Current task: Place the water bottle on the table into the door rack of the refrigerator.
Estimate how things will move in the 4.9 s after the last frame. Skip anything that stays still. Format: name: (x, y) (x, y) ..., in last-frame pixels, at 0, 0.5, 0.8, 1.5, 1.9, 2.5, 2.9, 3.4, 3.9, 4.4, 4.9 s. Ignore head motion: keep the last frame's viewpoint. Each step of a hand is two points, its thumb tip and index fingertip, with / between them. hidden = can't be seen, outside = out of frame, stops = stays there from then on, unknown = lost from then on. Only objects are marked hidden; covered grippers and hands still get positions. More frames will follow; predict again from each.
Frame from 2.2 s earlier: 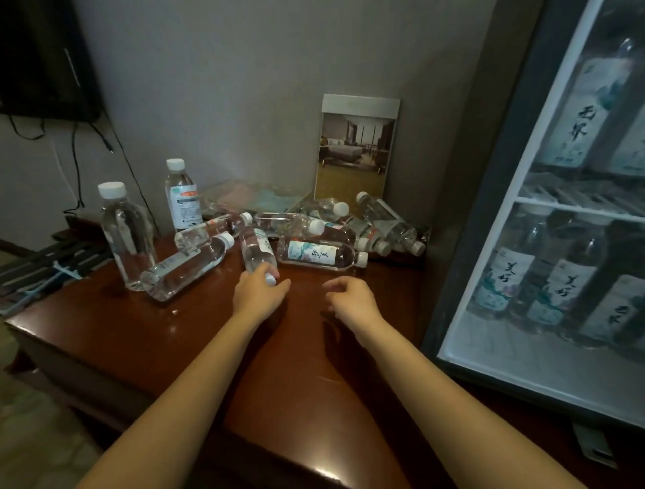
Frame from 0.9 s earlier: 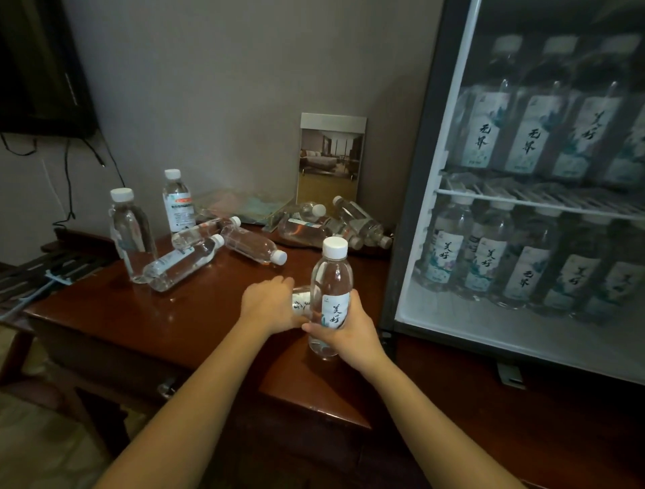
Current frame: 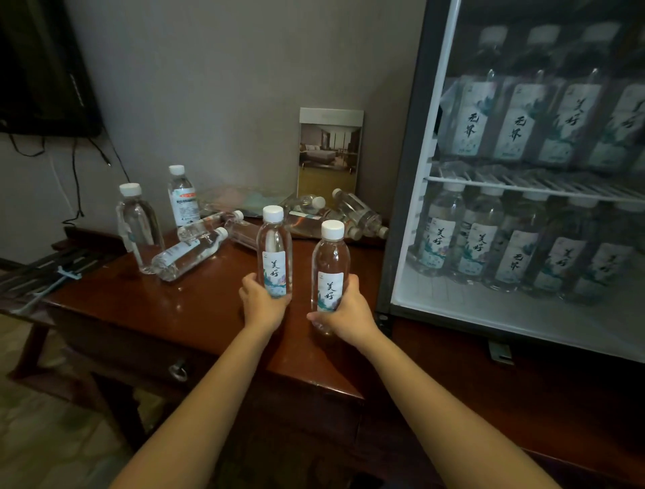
clear water bottle with white cap and calligraphy label: (330, 277) (404, 278) (550, 252) hidden hidden outside outside outside stops
clear water bottle with white cap and calligraphy label: (274, 260) (280, 261) (280, 261) (280, 261) (280, 261) (280, 261) (280, 261) (280, 261) (280, 261) (276, 255) (299, 253)
left hand: (290, 295)/(256, 276) (417, 289)/(403, 257) (567, 260)/(554, 229) unknown
right hand: (307, 316)/(335, 280) (373, 316)/(404, 279) (516, 291)/(547, 245) unknown

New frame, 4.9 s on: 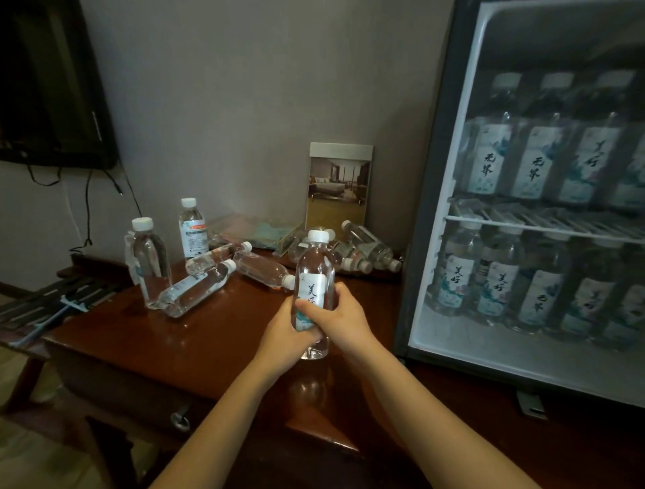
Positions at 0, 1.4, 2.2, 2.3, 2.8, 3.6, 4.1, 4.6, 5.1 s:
clear water bottle with white cap and calligraphy label: (263, 269) (263, 269) (263, 269) (263, 269) (263, 269) (263, 269) (264, 265) (282, 272) (299, 301)

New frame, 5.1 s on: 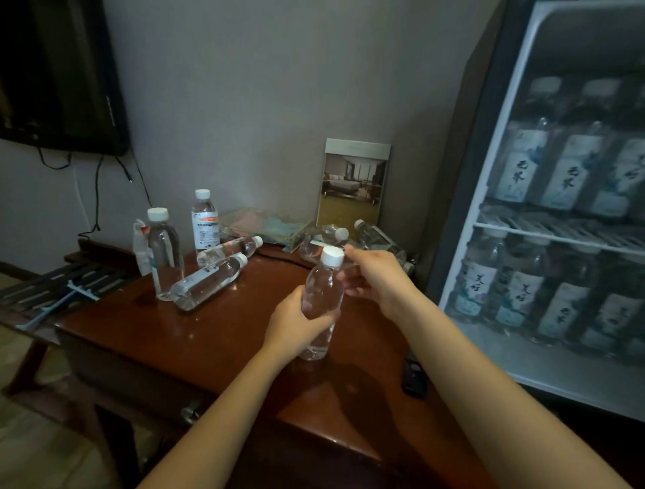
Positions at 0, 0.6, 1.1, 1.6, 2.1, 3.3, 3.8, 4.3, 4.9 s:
clear water bottle with white cap and calligraphy label: (321, 303) (418, 352) outside outside hidden hidden hidden hidden hidden
left hand: (340, 311)/(327, 299) (415, 321)/(415, 308) (644, 375)/(625, 348) outside unknown
right hand: (345, 248)/(335, 260) (416, 363)/(407, 319) (638, 399)/(598, 350) outside unknown

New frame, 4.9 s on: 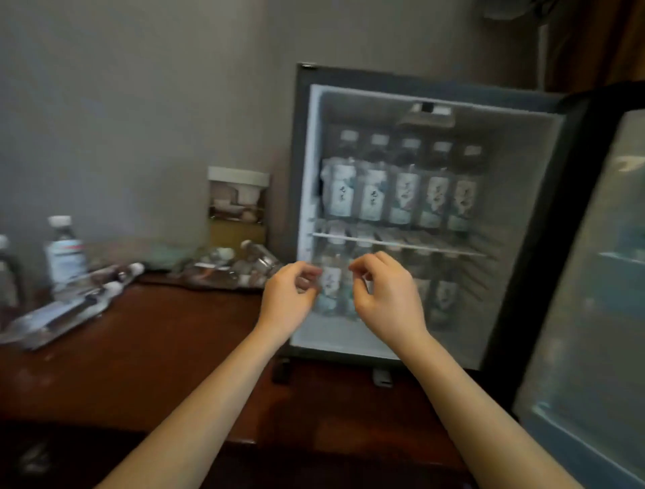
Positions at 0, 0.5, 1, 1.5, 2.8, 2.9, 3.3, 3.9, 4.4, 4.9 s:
clear water bottle with white cap and calligraphy label: (63, 318) (63, 318) (77, 307) (104, 319) (458, 285) (527, 280) outside hidden outside outside
left hand: (316, 287)/(321, 275) (94, 332)/(90, 314) (90, 307)/(62, 297) (115, 327)/(83, 315) (457, 328)/(454, 285) (520, 332)/(521, 285) outside unknown
right hand: (358, 276)/(351, 270) (162, 342)/(156, 335) (145, 340)/(140, 326) (148, 346)/(146, 336) (449, 285)/(450, 247) (512, 275)/(517, 234) outside unknown

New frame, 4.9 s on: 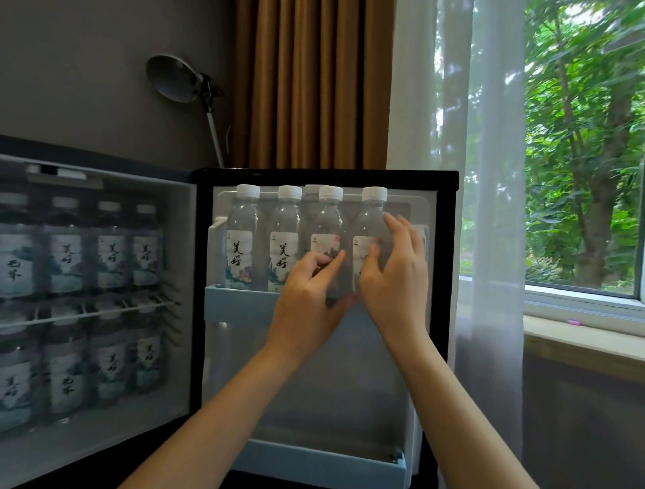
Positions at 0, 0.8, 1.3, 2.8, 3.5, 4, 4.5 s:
clear water bottle with white cap and calligraphy label: hidden hidden hidden hidden outside (181, 344) (227, 380)
left hand: (353, 295)/(340, 254) outside outside unknown
right hand: (378, 243)/(389, 213) (31, 405)/(10, 403) outside unknown

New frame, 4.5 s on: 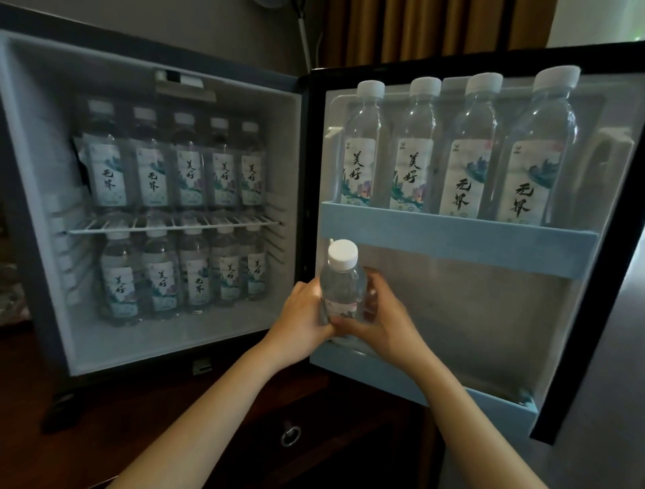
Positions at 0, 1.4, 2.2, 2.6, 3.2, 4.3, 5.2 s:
clear water bottle with orange-marked label: outside outside outside outside outside outside (143, 341)
left hand: (354, 318)/(352, 288) (215, 342)/(215, 309) outside outside outside outside (128, 330)/(180, 352)
right hand: (329, 321)/(348, 270) (242, 289)/(245, 290) outside outside outside outside (144, 334)/(170, 276)

